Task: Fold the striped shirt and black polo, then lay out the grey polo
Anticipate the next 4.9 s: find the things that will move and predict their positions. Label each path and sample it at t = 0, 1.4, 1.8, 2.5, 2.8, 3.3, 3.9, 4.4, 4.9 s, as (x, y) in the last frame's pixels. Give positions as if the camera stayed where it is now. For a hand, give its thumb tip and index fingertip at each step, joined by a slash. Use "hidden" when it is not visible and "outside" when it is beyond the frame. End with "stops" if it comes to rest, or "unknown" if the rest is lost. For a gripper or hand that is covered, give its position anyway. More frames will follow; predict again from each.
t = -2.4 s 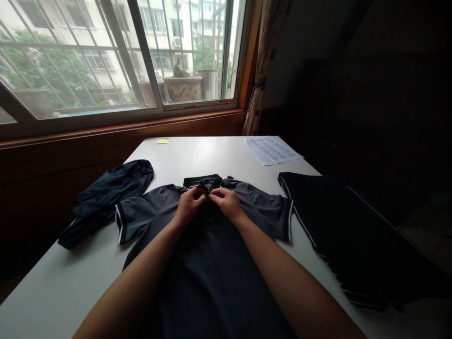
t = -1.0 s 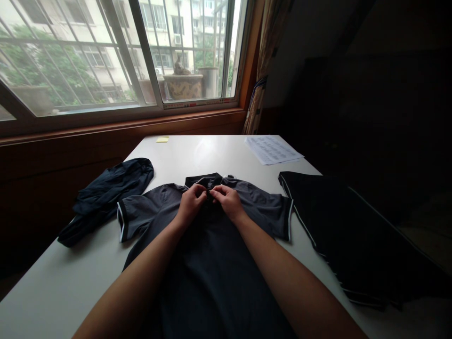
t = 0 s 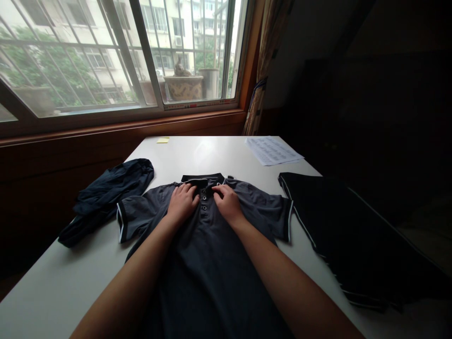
grey polo shirt with white trim: (207, 247) (205, 253) (207, 258) (206, 253) (207, 246) (205, 235) (203, 238) (203, 245) (203, 245)
left hand: (198, 196)/(198, 187) (169, 203)/(166, 190) (157, 207)/(154, 194) (177, 187)/(176, 180) (180, 180)/(181, 180) (181, 175)/(180, 174) (147, 198)/(149, 187) (131, 186)/(131, 186) (138, 183)/(142, 176)
right hand: (217, 193)/(211, 190) (231, 195)/(235, 184) (250, 197)/(251, 186) (236, 182)/(236, 177) (228, 178)/(230, 178) (226, 173)/(229, 173) (264, 196)/(265, 191) (272, 187)/(270, 180) (274, 181)/(272, 175)

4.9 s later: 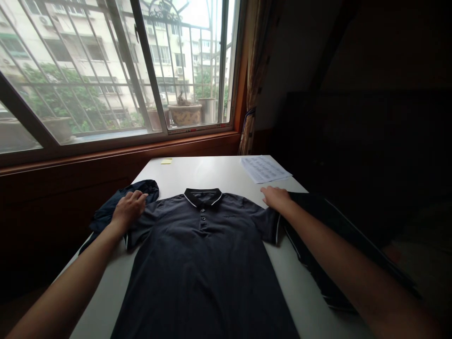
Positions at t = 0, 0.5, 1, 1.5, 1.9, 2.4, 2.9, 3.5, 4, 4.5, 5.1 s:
grey polo shirt with white trim: (203, 259) (204, 258) (204, 259) (204, 262) (205, 260) (205, 256) (206, 257) (206, 254) (207, 249) (208, 244) (208, 239)
left hand: (147, 202)/(150, 196) (187, 209)/(183, 199) (182, 204)/(177, 194) (177, 206)/(176, 201) (177, 204)/(175, 197) (177, 201)/(175, 196) (177, 201)/(177, 197) (178, 197)/(176, 192) (180, 194)/(177, 189) (180, 190)/(178, 185) (180, 186)/(180, 183)
right hand: (264, 199)/(263, 193) (227, 210)/(229, 199) (228, 203)/(231, 194) (234, 203)/(233, 198) (232, 199)/(234, 194) (232, 197)/(234, 190) (233, 197)/(234, 191) (233, 194)/(234, 188) (233, 191)/(235, 185) (232, 188)/(233, 182) (231, 185)/(233, 179)

